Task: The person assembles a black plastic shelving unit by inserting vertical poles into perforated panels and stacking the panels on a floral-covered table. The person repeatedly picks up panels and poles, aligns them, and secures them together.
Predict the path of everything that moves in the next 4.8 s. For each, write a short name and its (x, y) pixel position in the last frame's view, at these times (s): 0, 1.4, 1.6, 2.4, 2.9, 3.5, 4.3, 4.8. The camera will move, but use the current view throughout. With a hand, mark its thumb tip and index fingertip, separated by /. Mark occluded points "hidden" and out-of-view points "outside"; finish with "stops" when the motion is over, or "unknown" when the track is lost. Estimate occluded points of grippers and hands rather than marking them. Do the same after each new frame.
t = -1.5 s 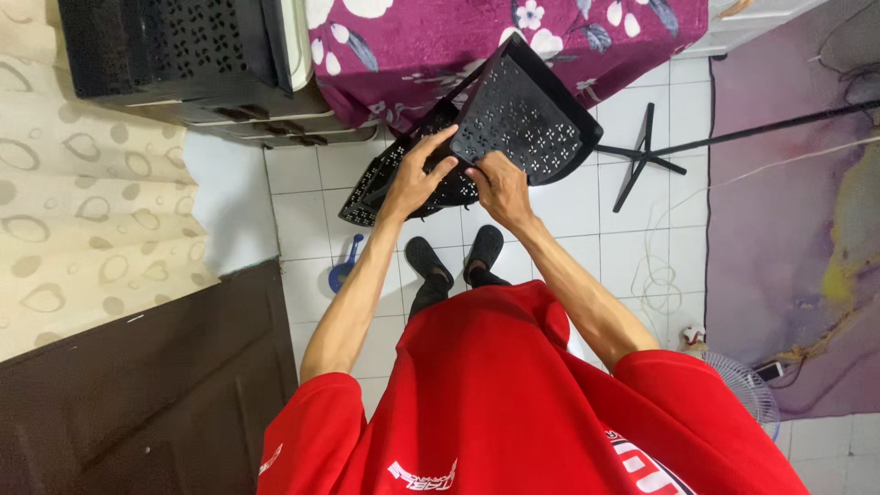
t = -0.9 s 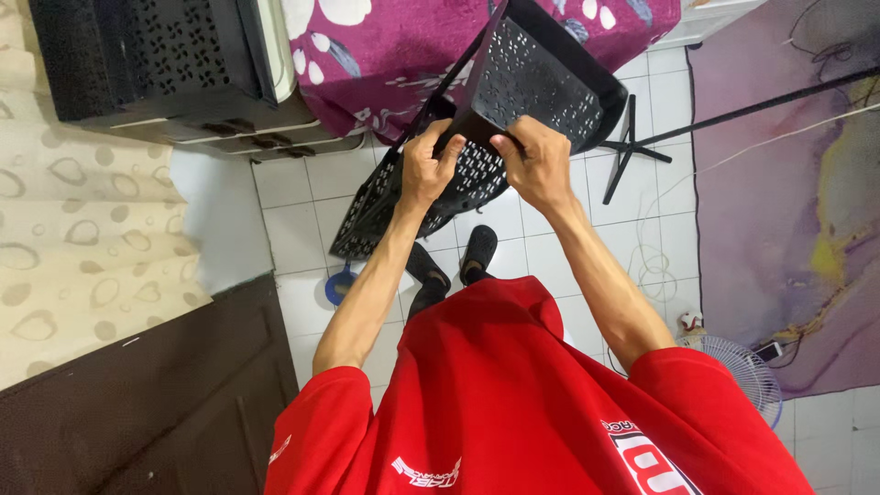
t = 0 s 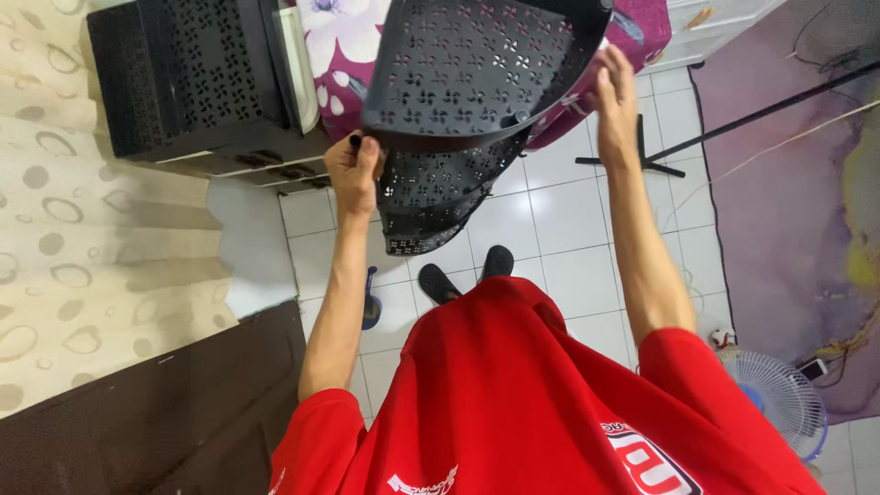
black perforated corner tray: (481, 66) (392, 118) (376, 114) (383, 112) (403, 125) (366, 120) stops
black tiered corner rack with poles: (437, 190) (537, 222) (517, 214) (473, 183) (471, 211) (498, 197) (485, 205) (494, 200)
left hand: (370, 140)/(370, 164) (446, 132)/(426, 131) (442, 134)/(424, 138) (442, 144)/(432, 138) (422, 199)/(422, 184) (434, 152)/(416, 118) (443, 151)/(425, 133) (446, 145)/(417, 135)
right hand: (607, 67)/(609, 42) (459, 136)/(483, 148) (455, 145)/(480, 156) (431, 216)/(433, 209) (495, 101)/(488, 112) (450, 133)/(462, 147) (447, 140)/(461, 144) (442, 136)/(466, 143)

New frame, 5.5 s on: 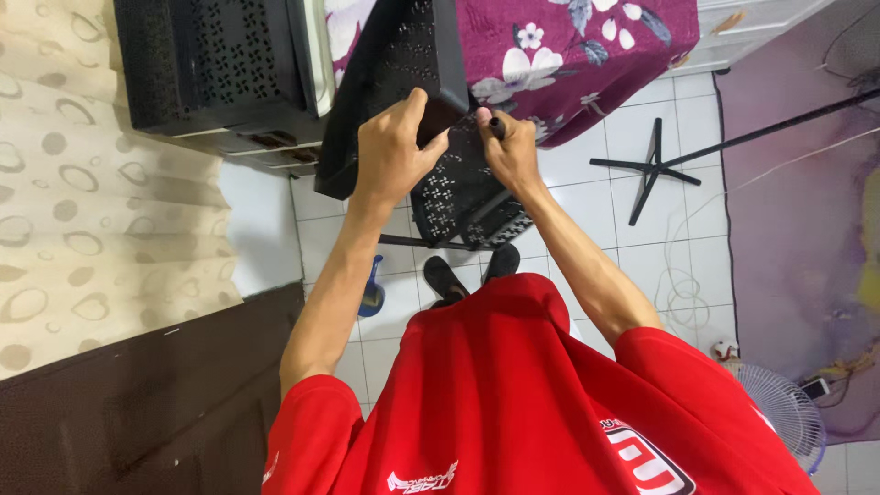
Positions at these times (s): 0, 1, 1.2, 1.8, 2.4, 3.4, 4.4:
black perforated corner tray: (392, 85) (375, 137) (375, 146) (372, 155) (379, 152) (483, 43) (513, 17)
black tiered corner rack with poles: (467, 195) (454, 211) (464, 192) (453, 198) (463, 187) (454, 187) (454, 187)
left hand: (445, 129)/(424, 97) (430, 198)/(428, 194) (407, 218)/(424, 208) (407, 220)/(423, 211) (412, 221)/(431, 210) (466, 125)/(421, 90) outside
right hand: (480, 109)/(497, 137) (474, 157)/(488, 174) (478, 146)/(496, 159) (449, 150)/(461, 158) (476, 134)/(483, 130) (515, 114)/(519, 95) (564, 60)/(574, 37)

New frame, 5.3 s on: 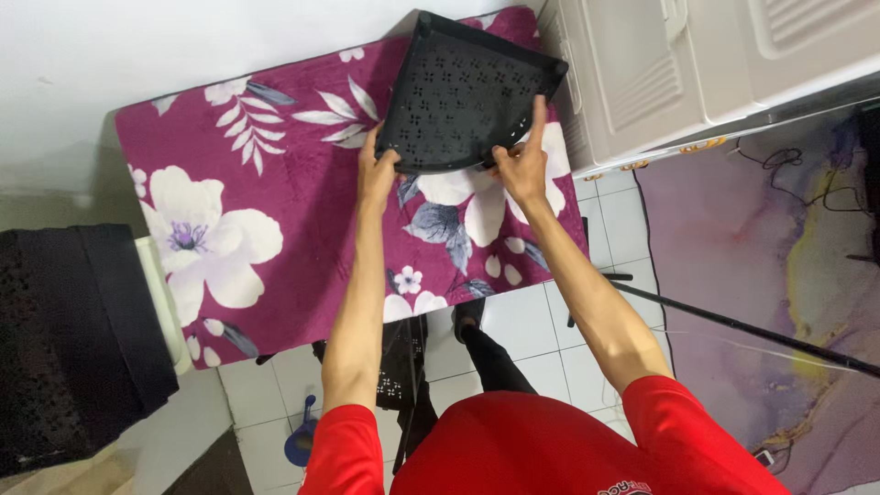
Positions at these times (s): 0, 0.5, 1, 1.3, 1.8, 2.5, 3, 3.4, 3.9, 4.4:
black perforated corner tray: (467, 96) (467, 94) (444, 170) (444, 170) (444, 170) (444, 170) (444, 170) (444, 170) hidden hidden
black tiered corner rack with poles: (399, 360) (399, 360) (399, 360) (399, 360) (399, 360) (378, 361) (362, 408) outside outside (213, 394)
left hand: (394, 156)/(388, 123) (387, 144)/(368, 130) (344, 299)/(337, 287) (303, 378)/(297, 368) (343, 376)/(335, 368) (357, 376)/(342, 360) (332, 426)/(303, 399) outside/(147, 454) outside outside
right hand: (498, 153)/(530, 116) (479, 158)/(485, 143) (440, 285)/(440, 268) (424, 359)/(426, 346) (424, 359)/(430, 347) (433, 359)/(429, 332) (444, 376)/(438, 340) (502, 411)/(456, 391) (516, 434)/(486, 394) (391, 189)/(383, 187)

